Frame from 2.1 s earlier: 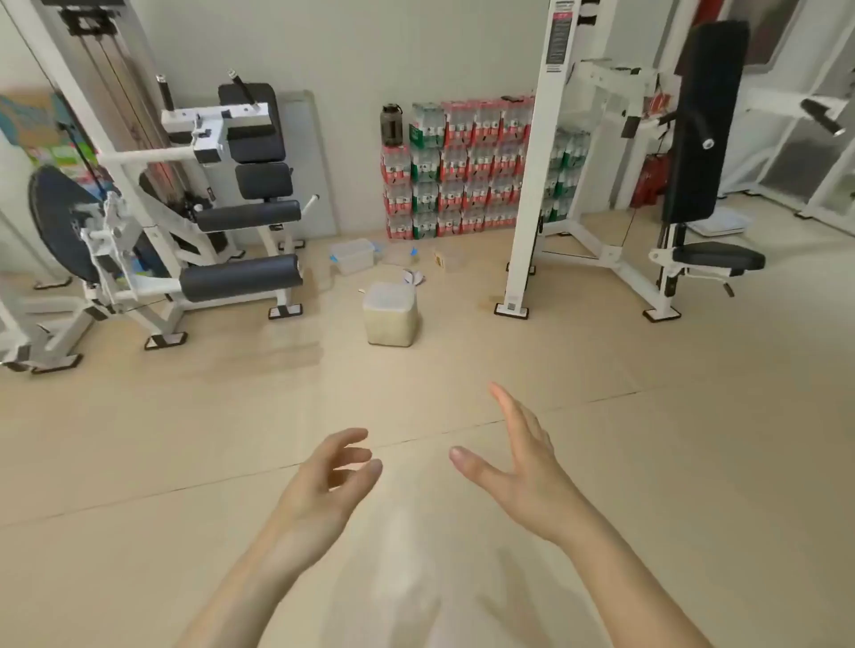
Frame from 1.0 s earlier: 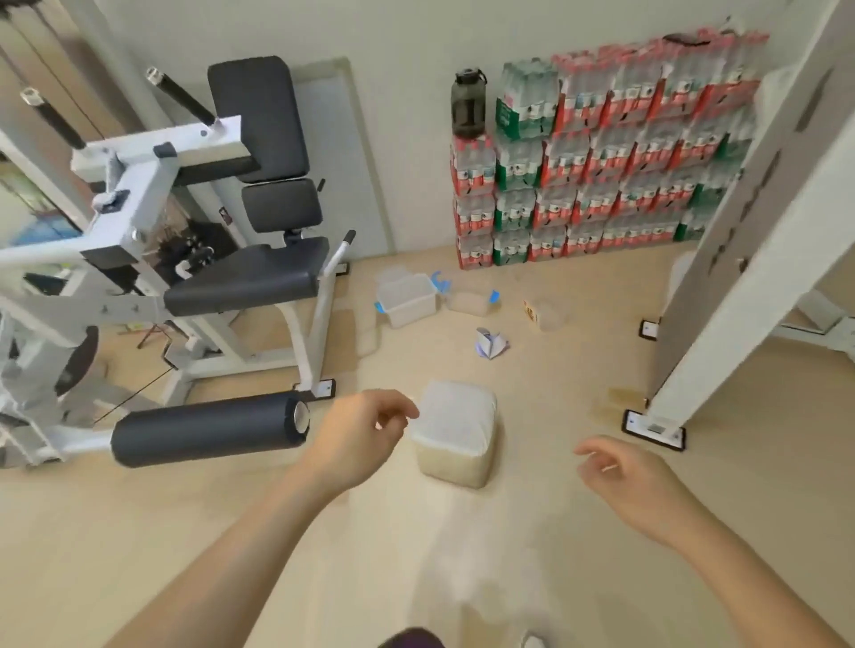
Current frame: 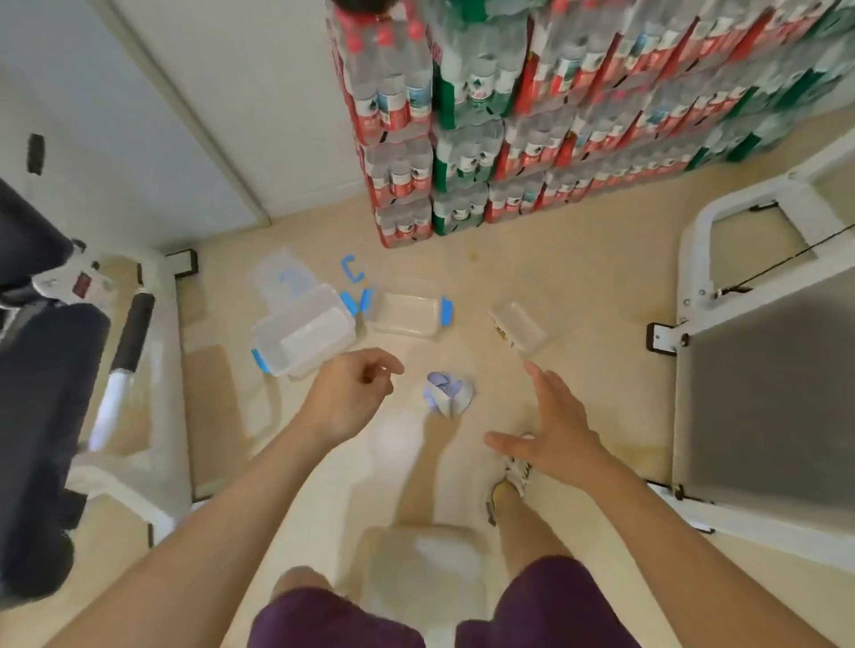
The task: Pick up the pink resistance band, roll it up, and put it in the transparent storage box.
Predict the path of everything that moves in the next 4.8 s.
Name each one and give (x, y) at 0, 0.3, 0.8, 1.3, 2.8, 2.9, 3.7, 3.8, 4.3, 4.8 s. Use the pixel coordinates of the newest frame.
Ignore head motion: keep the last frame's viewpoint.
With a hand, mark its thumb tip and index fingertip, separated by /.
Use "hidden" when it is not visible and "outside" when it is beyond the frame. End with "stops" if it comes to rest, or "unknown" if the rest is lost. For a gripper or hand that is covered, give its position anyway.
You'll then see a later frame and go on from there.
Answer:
pink resistance band: (446, 387) (446, 387) (447, 399) (448, 342) (438, 338) (428, 321) (441, 336) (441, 339) (466, 327) (435, 331)
lavender-blue resistance band: (438, 387) (438, 387) (452, 395) (442, 364) (447, 350) (438, 340) (457, 360) (454, 367) (469, 346) (440, 296)
light grey resistance band: (456, 398) (456, 398) (448, 410) (447, 354) (467, 350) (470, 350) (428, 375) (423, 377) (446, 340) (445, 358)
left hand: (376, 376)/(402, 376) (428, 366)/(443, 368) (441, 396)/(445, 381) (431, 348)/(423, 343) (428, 312)/(447, 312) (409, 298)/(424, 300) (437, 307)/(441, 306) (440, 308)/(441, 301) (459, 333)/(455, 314) (442, 308)/(451, 315)
right hand: (485, 436)/(527, 359) (474, 374)/(488, 343) (449, 396)/(449, 383) (472, 347)/(471, 347) (462, 320)/(454, 314) (474, 318)/(462, 306) (442, 332)/(438, 296) (434, 332)/(428, 301) (458, 313)/(454, 298) (466, 315)/(456, 309)

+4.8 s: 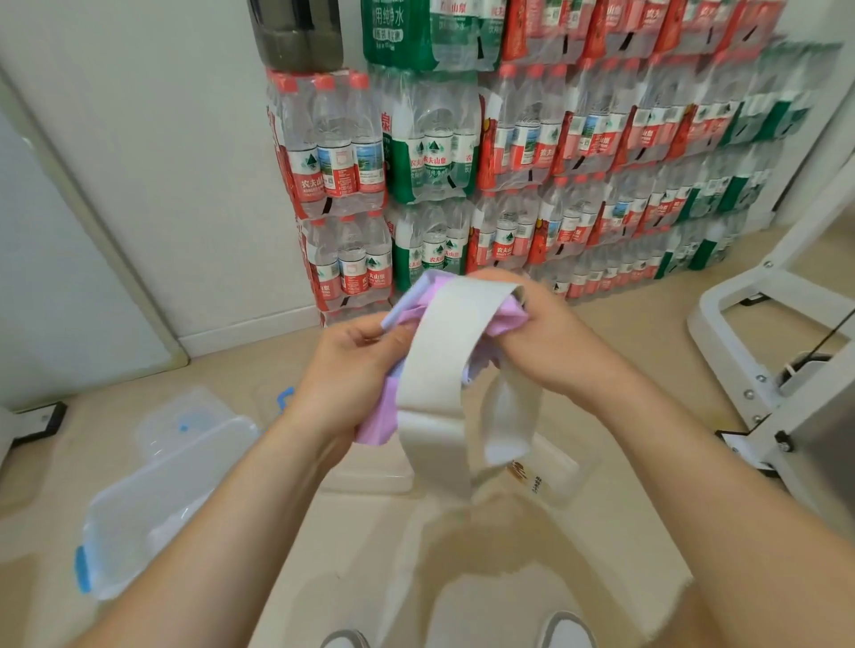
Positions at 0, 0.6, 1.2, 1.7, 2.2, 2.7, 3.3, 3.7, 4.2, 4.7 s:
pink resistance band: (407, 354) (378, 389) (401, 397) (421, 365) (442, 351) (413, 333) (423, 330) (432, 402) (501, 390) (357, 476)
lavender-blue resistance band: (412, 299) (352, 442) (376, 464) (327, 359) (348, 385) (349, 370) (346, 386) (257, 460) (74, 479) outside
light grey resistance band: (441, 387) (542, 493) (518, 543) stops
left hand: (418, 325)/(439, 331) (329, 381)/(323, 398) (382, 399)/(375, 413) (301, 327)/(327, 319) (322, 399)/(361, 356) (333, 327)/(340, 296) (333, 327)/(333, 342) (255, 380)/(278, 377) (67, 424)/(82, 394) (145, 570)/(186, 567)
right hand: (471, 326)/(447, 315) (522, 427)/(485, 425) (394, 395)/(379, 374) (460, 361)/(442, 343) (483, 322)/(472, 340) (485, 318)/(476, 350) (528, 295)/(515, 346) (497, 333)/(496, 359) (516, 348)/(509, 360) (409, 423)/(396, 432)

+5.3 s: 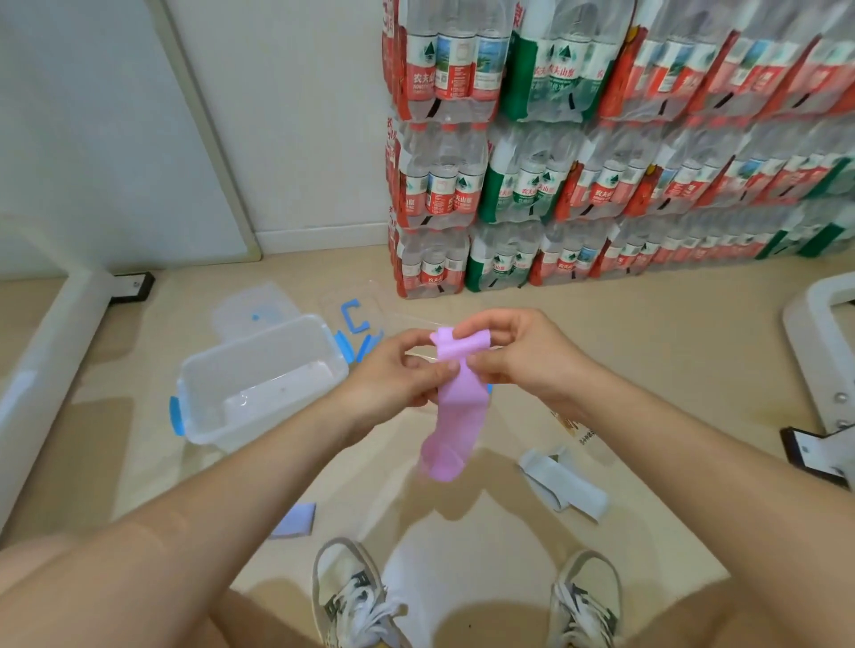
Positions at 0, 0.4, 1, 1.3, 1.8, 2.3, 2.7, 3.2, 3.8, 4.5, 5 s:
pink resistance band: (458, 408) (460, 354) (428, 245) (468, 242) (474, 204) (441, 218) (451, 212) (411, 174) (484, 300) (471, 295) (464, 299)
left hand: (459, 365)/(458, 348) (446, 310)/(451, 317) (400, 91)/(402, 55) (342, 206)/(384, 172) (336, 164)/(339, 186) (299, 156)/(298, 116) (302, 203)/(326, 123) (391, 155)/(435, 122) (432, 252)/(447, 225) (379, 246)/(445, 243) (460, 265)/(458, 251)
right hand: (472, 363)/(454, 342) (474, 324)/(465, 286) (479, 283)/(474, 285) (613, 180)/(607, 183) (618, 188)/(609, 177) (569, 211)/(560, 213) (594, 211)/(589, 216) (467, 192)/(435, 187) (466, 227)/(441, 222) (465, 250)/(431, 252) (476, 263)/(441, 278)

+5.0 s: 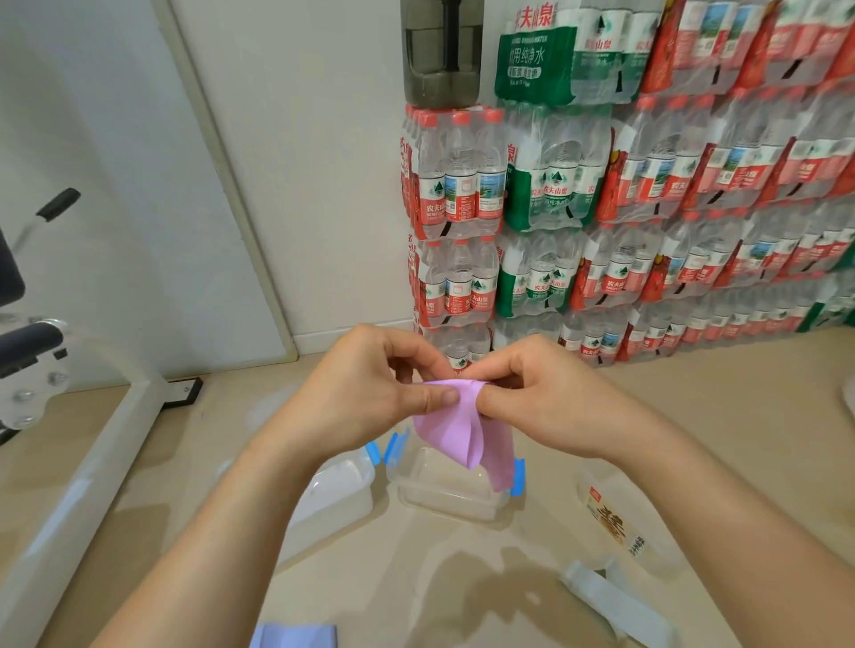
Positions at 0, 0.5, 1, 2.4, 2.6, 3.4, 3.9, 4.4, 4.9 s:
pink resistance band: (465, 428) (466, 456) (465, 419) (485, 420) (435, 447) (457, 420) (465, 431) stops
left hand: (460, 396)/(456, 385) (472, 439)/(458, 426) (460, 386)/(440, 385) (451, 331)/(456, 317) (446, 329)/(453, 328) (452, 328)/(449, 332) (450, 337)/(452, 333) (449, 351)/(455, 349) (455, 347)/(457, 336)
right hand: (475, 392)/(444, 407) (490, 418)/(430, 423) (464, 356)/(450, 378) (549, 380)/(560, 409) (465, 370)/(451, 343) (467, 339)/(439, 336) (463, 339)/(441, 337) (472, 342)/(458, 337) (470, 342)/(453, 335)

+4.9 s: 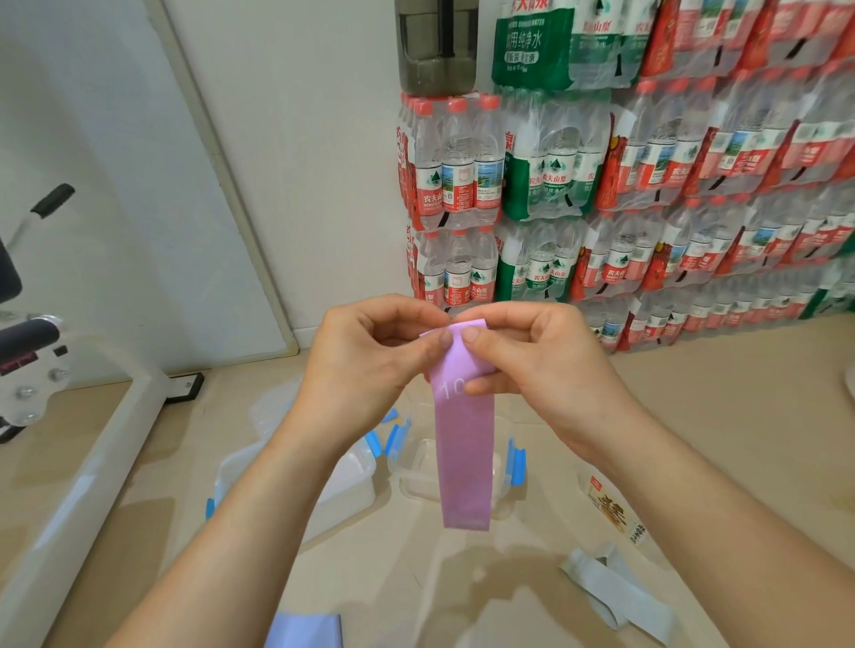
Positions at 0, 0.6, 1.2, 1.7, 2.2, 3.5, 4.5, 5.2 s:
left hand: (449, 337)/(451, 325) (441, 337)/(449, 329) (446, 340)/(478, 333) (452, 341)/(457, 332) (447, 351)/(461, 351) (460, 345)/(459, 333) (457, 330)/(457, 330) (455, 340)/(447, 323)
right hand: (465, 332)/(448, 325) (471, 336)/(460, 328) (463, 346)/(459, 337) (466, 342)/(455, 336) (462, 351)/(460, 348) (460, 339)/(459, 337) (465, 335)/(463, 328) (466, 327)/(466, 309)

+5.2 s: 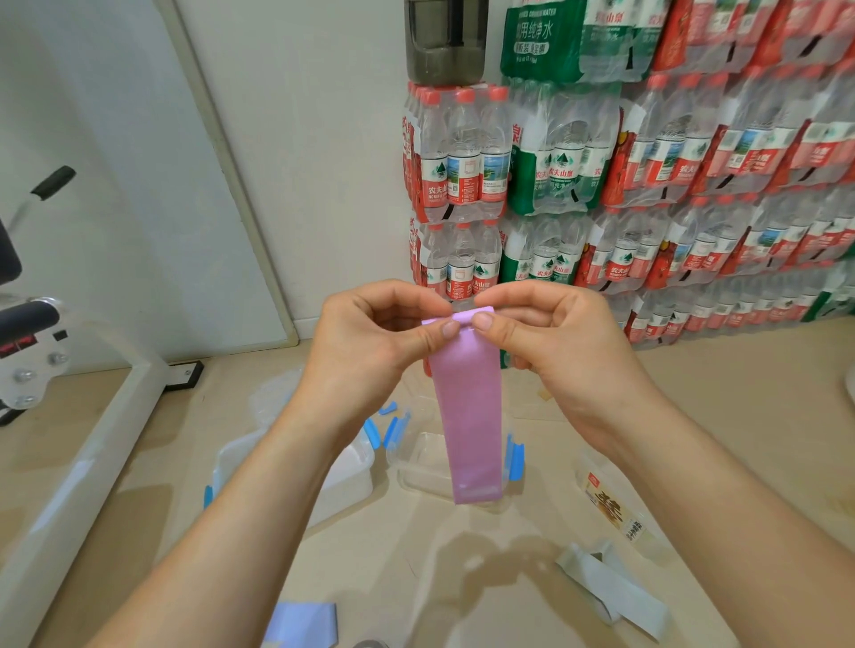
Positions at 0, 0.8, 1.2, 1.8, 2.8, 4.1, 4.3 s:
pink resistance band: (469, 406) (480, 424) (479, 424) (474, 396) (461, 396) (460, 390) (451, 391)
left hand: (460, 330)/(453, 313) (473, 410)/(508, 329) (463, 426)/(498, 335) (459, 316)/(461, 317) (451, 335)/(450, 314) (464, 334)/(459, 305) (463, 339)/(466, 313)
right hand: (472, 318)/(472, 300) (475, 349)/(468, 298) (469, 358)/(457, 314) (477, 321)/(476, 301) (474, 322)/(462, 320) (474, 327)/(473, 309) (473, 337)/(461, 319)

